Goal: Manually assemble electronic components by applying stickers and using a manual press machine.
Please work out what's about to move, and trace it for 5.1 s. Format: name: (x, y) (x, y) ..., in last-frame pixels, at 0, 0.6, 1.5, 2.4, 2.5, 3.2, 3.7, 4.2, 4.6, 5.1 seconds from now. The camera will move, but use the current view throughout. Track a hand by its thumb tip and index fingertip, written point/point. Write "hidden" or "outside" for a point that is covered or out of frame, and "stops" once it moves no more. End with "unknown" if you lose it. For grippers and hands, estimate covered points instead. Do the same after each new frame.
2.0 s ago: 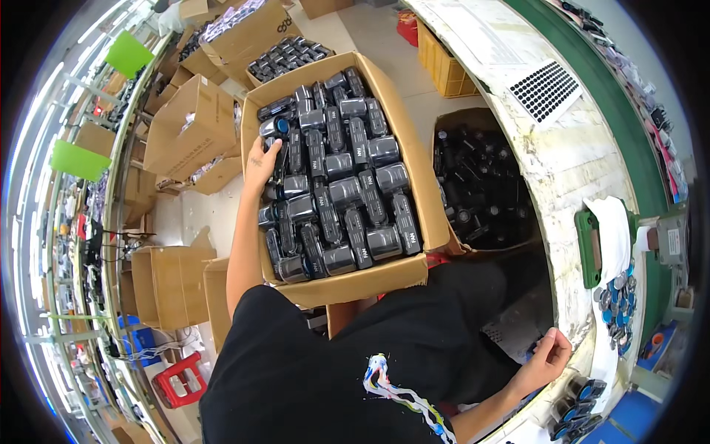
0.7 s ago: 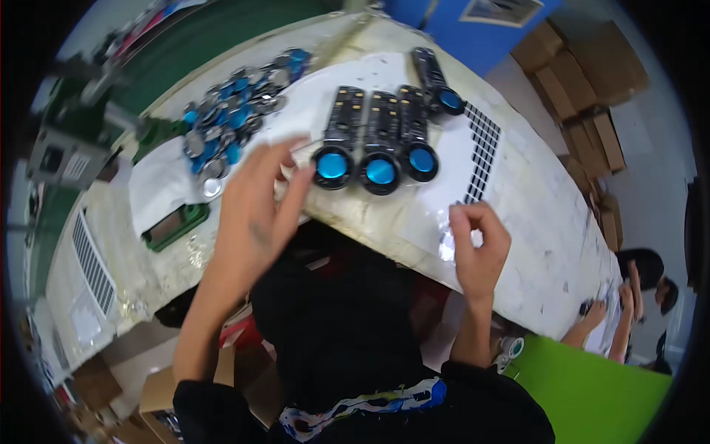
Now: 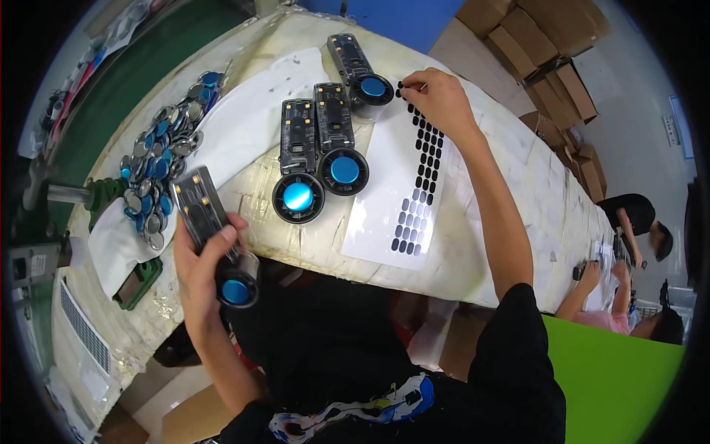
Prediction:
black handheld fan with blue cap: (216, 236) (257, 263) (252, 264) (257, 275) (255, 277) (233, 175) (225, 170) stops
black handheld fan with blue cap: (298, 160) (298, 160) (298, 160) (298, 160) (298, 160) (298, 160) (298, 160) (301, 182) (304, 243) (316, 233)
small black oval sticker: (401, 85) (407, 90) (284, 271) (275, 280) (270, 282) hidden hidden hidden hidden hidden
left hand: (227, 228)/(213, 200) (262, 255)/(252, 231) (224, 269)/(250, 231) (248, 278)/(247, 234) (257, 282)/(248, 236) (251, 146)/(232, 125) (313, 137)/(283, 91) (313, 166)/(278, 141) (311, 226)/(289, 200) (322, 214)/(303, 196)
right hand: (407, 93)/(407, 85) (406, 95)/(408, 89) (292, 275)/(299, 266) (302, 270)/(302, 264) (323, 257)/(324, 251) (430, 108)/(430, 102) (401, 88)/(403, 81) stops

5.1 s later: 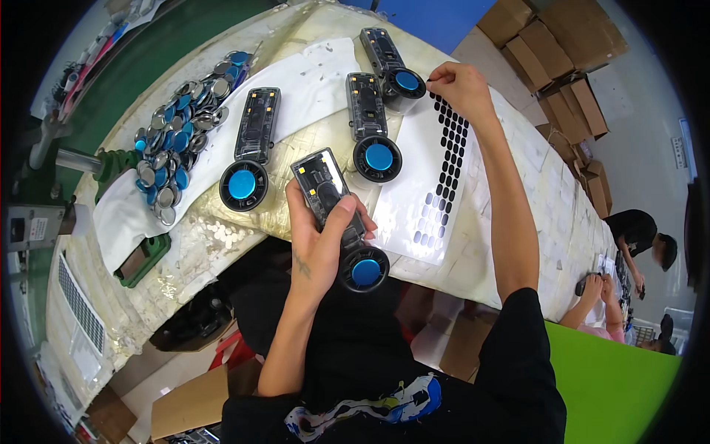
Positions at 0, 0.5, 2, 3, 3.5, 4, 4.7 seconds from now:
black handheld fan with blue cap: (339, 220) (336, 217) (334, 227) (316, 109) (309, 116) (303, 125) (303, 125)
black handheld fan with blue cap: (371, 127) (371, 127) (371, 127) (371, 127) (371, 127) (383, 198) (402, 200)
small black oval sticker: (428, 84) (450, 107) (343, 235) hidden hidden hidden hidden
left hand: (349, 199)/(329, 181) (290, 195)/(332, 183) (291, 208)/(325, 189) (322, 100)/(314, 66) (354, 108)/(331, 62) (391, 186)/(357, 126) (423, 189)/(386, 139)
right hand: (427, 87)/(431, 82) (452, 113)/(454, 113) (371, 220)/(379, 209) (433, 93)/(431, 92) (409, 93)/(406, 94) (415, 96)/(412, 94) (434, 97)/(433, 90)

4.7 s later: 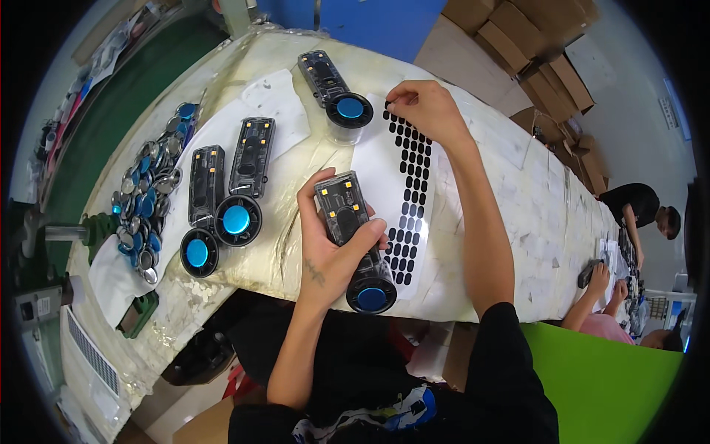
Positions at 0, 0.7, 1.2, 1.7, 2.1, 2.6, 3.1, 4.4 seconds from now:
black handheld fan with blue cap: (355, 240) (353, 241) (343, 236) (336, 237) (336, 237) (328, 235) (327, 237) (280, 163)
small black oval sticker: (387, 104) (409, 104) (367, 242) (358, 248) (355, 245) (348, 243) hidden hidden
left hand: (379, 223)/(336, 173) (375, 224)/(323, 169) (334, 242)/(298, 164) (326, 241)/(293, 163) (326, 244)/(292, 163) (319, 241)/(288, 164) (340, 231)/(285, 159) (397, 261)/(396, 231)
right hand: (393, 108)/(393, 100) (413, 108)/(415, 108) (375, 246)/(378, 239) (369, 255)/(375, 249) (368, 252)/(373, 246) (361, 248)/(368, 237) (362, 280)/(369, 229) (381, 114)/(381, 109)

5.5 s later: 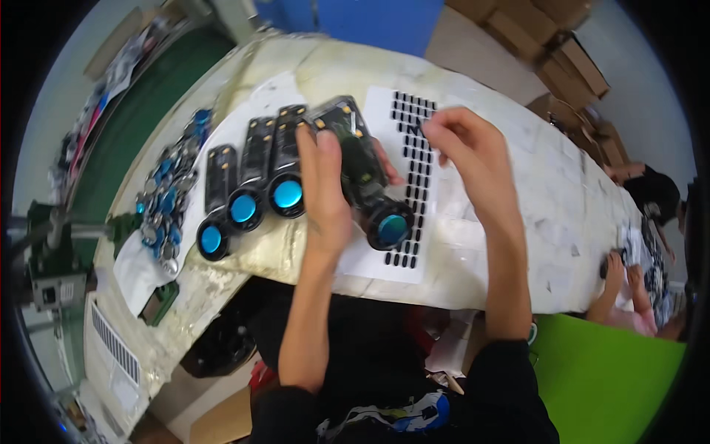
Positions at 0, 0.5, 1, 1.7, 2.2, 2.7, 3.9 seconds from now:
black handheld fan with blue cap: (288, 159) (288, 159) (288, 159) (288, 159) (288, 159) (306, 139) outside
black handheld fan with blue cap: (362, 172) (335, 201) (333, 206) (328, 218) (314, 229) (390, 153) (176, 349)
small black oval sticker: (419, 130) (355, 210) (353, 217) (344, 227) hidden hidden hidden
left hand: (320, 132)/(361, 136) (267, 187)/(325, 162) (267, 190)/(330, 169) (262, 197)/(330, 169) (321, 226)/(292, 176) (312, 133)/(292, 135) outside
right hand: (423, 129)/(421, 131) (364, 212)/(368, 209) (362, 220)/(367, 214) (361, 229)/(364, 213) (344, 306)/(363, 227) (397, 202)/(424, 168) (226, 400)/(173, 328)

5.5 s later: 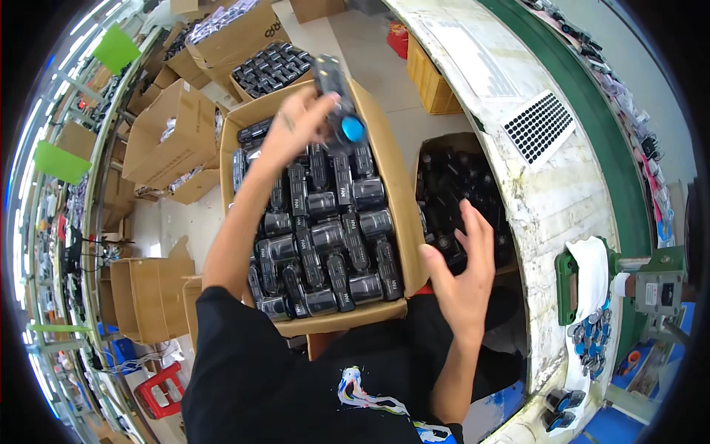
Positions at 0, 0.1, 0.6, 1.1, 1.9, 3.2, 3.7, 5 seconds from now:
black handheld fan with blue cap: (558, 421) (558, 421) (558, 421) (558, 421) (558, 421) (318, 106) (321, 106) (298, 117)
black handheld fan with blue cap: (566, 401) (566, 401) (566, 401) (566, 401) (566, 401) (556, 421) (556, 422) (265, 141)
black handheld fan with blue cap: (338, 102) (325, 90) (340, 105) (338, 101) hidden (346, 105) stops
left hand: (350, 109)/(344, 119) (325, 82)/(314, 96) (351, 97)/(331, 100) (349, 96)/(327, 88) (558, 395)/(574, 381) (317, 137)/(322, 115) (316, 128)/(321, 117) (304, 124)/(286, 128)
right hand: (422, 247)/(462, 200) (452, 257)/(481, 222) (464, 269)/(484, 241) (462, 277)/(479, 251) (528, 438)/(537, 439) (548, 406)/(564, 414) (551, 408)/(564, 421) (476, 295)/(510, 263)

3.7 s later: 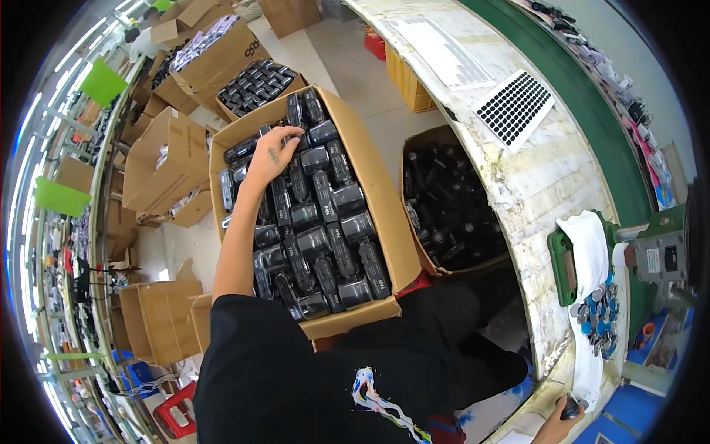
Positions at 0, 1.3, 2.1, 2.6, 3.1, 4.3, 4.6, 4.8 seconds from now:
black handheld fan with blue cap: (296, 120) (280, 132) hidden hidden hidden hidden hidden hidden
black handheld fan with blue cap: (571, 407) (251, 159) hidden hidden hidden hidden hidden hidden
black handheld fan without cap: outside outside outside outside outside (550, 401) (564, 369) (562, 367)
left hand: (295, 141)/(298, 130) (286, 139)/(271, 144) (300, 96)/(292, 87) (507, 401)/(515, 415) outside (546, 401)/(546, 398) (558, 372)/(560, 366) (556, 372)/(559, 364)
right hand: (565, 394)/(580, 405) (465, 284)/(496, 248) (522, 395)/(538, 392) outside outside (583, 396)/(587, 393) (608, 347)/(612, 344) (603, 342)/(608, 339)

